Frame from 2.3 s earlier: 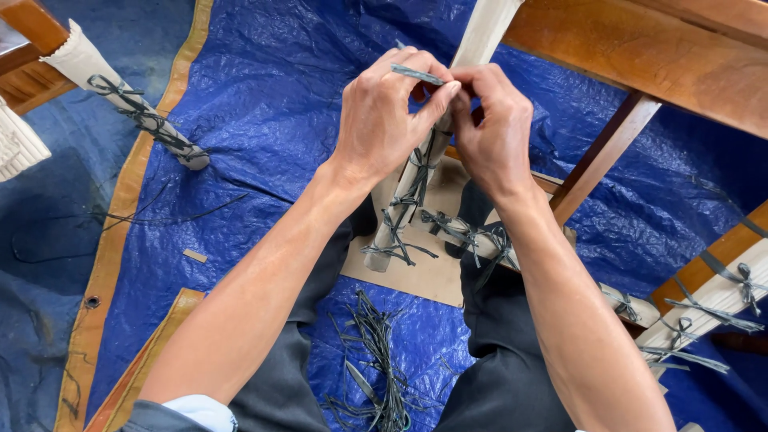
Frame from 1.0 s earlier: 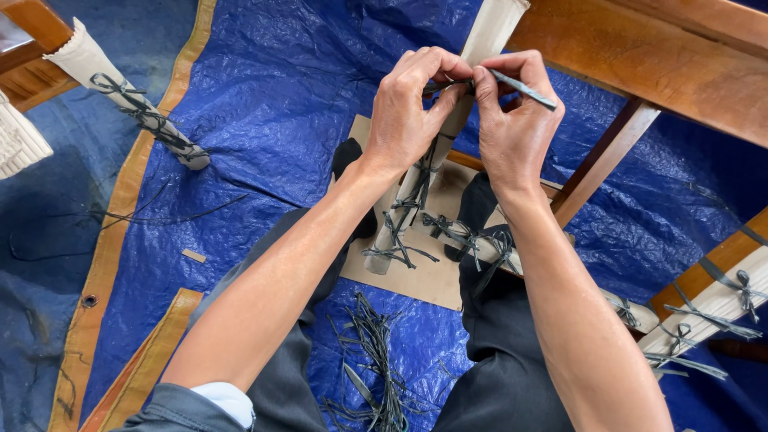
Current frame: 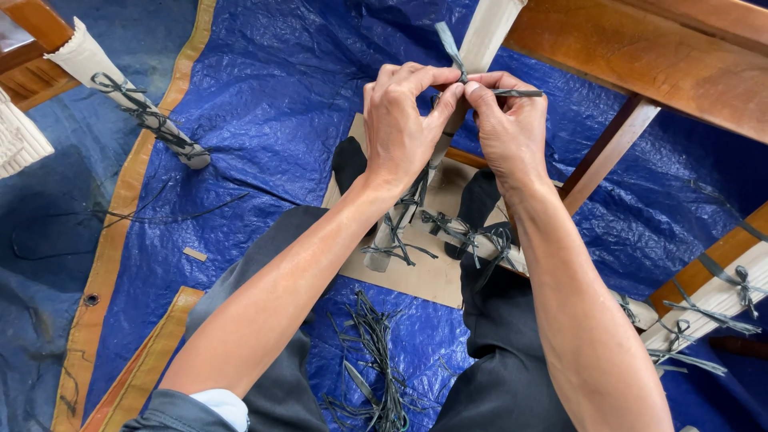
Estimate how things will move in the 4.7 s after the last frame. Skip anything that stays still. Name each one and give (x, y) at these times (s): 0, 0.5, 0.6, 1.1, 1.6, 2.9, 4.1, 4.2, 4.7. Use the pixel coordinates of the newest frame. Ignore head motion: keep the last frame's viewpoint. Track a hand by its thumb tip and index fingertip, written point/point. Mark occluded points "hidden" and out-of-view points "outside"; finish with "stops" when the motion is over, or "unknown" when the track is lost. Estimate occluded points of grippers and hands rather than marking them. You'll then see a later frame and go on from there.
dark grey tie string: (466, 79) (462, 81) (461, 80) (463, 86) (458, 83) (444, 133) stops
bundle of dark strings with scissors: (379, 362) (379, 362) (379, 362) (379, 362) (379, 362) (379, 362) (372, 318) stops
left hand: (460, 90)/(453, 78) (455, 92)/(452, 84) (455, 94)/(450, 87) (451, 95)/(451, 84) (443, 92)/(440, 84) (349, 151)/(350, 131) (319, 259)/(321, 255) (315, 253)/(320, 250) (357, 272)/(349, 276)
right hand: (470, 83)/(462, 85) (468, 80)/(459, 96) (469, 79)/(463, 88) (471, 74)/(469, 82) (472, 82)/(471, 55) (524, 166)/(528, 165) (366, 317)/(375, 313) stops

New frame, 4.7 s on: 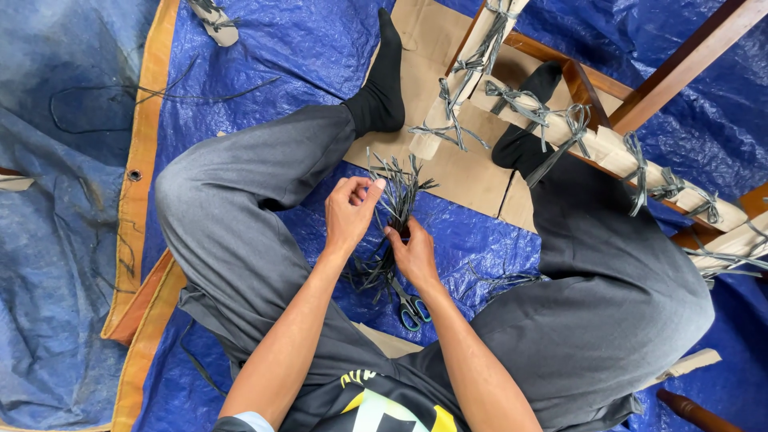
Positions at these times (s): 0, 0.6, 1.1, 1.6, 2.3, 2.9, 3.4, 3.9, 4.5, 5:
dark grey tie string: hidden (376, 187) (364, 168) (362, 193) (368, 205) (686, 66) outside outside outside outside
bundle of dark strings with scissors: (397, 230) (395, 233) (393, 243) (394, 281) (425, 242) stops
left hand: (382, 182)/(372, 187) (373, 178)/(369, 184) (349, 139)/(347, 140) (350, 172)/(350, 175) (354, 172)/(356, 176) (351, 84)/(362, 87) outside outside outside outside
right hand: (387, 228)/(396, 225) (388, 229)/(393, 227) (389, 241)/(393, 243) (399, 228)/(410, 211) (383, 224)/(377, 231) (694, 100)/(671, 102) outside outside outside outside

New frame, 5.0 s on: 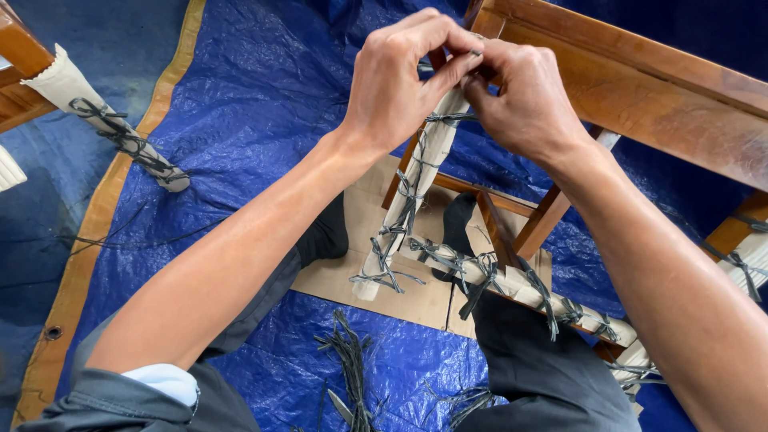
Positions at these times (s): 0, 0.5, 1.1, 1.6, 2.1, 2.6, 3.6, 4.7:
dark grey tie string: (472, 58) (456, 69) (459, 74) (457, 73) (455, 73) (456, 87) (463, 76) (493, 96)
left hand: (478, 57)/(473, 47) (441, 54)/(442, 63) (439, 49)/(445, 67) (434, 77)/(420, 85) (459, 44)/(449, 47) (457, 77)/(456, 65) (457, 70)/(451, 61) (273, 244)/(237, 249)
right hand: (465, 78)/(455, 63) (463, 76)/(466, 65) (481, 85)/(489, 85) (474, 52)/(487, 60) (465, 71)/(458, 67) (477, 82)/(473, 76) (475, 82)/(484, 83) (499, 289)/(498, 282)

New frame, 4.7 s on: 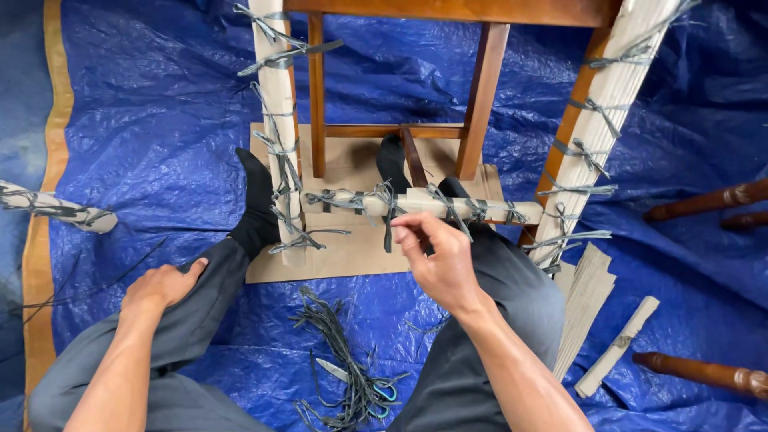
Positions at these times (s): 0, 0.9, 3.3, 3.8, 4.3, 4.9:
wooden chair with wrapped legs: (462, 72) (462, 72) (462, 72) (457, 113) (453, 148) (448, 138)
bundle of dark strings with scissors: (348, 362) (348, 362) (348, 362) (342, 337) (359, 366) (350, 357)
left hand: (204, 260)/(174, 277) (205, 259)/(175, 274) (291, 276)/(288, 268) (360, 336)/(361, 331) (379, 362)/(376, 358) (367, 363)/(363, 335)
right hand: (400, 229)/(398, 221) (355, 271)/(354, 264) unknown

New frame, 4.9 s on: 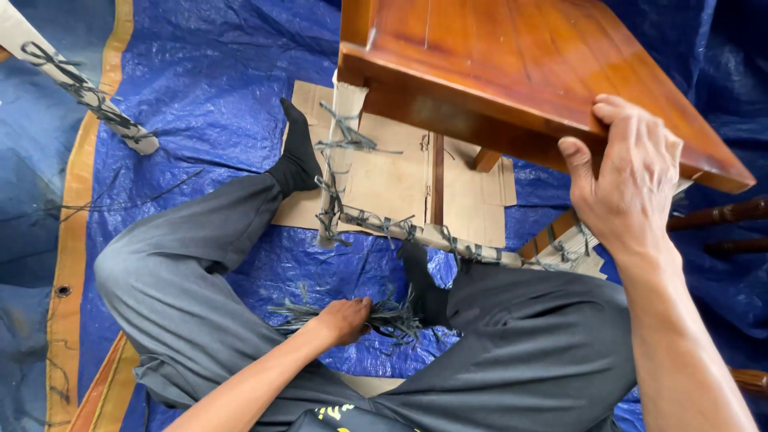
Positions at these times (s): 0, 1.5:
wooden chair with wrapped legs: (492, 102) (452, 172)
bundle of dark strings with scissors: (352, 319) (550, 153)
left hand: (365, 332)/(364, 304) (512, 135)/(507, 108)
right hand: (561, 139)/(601, 109) (499, 314)/(526, 274)

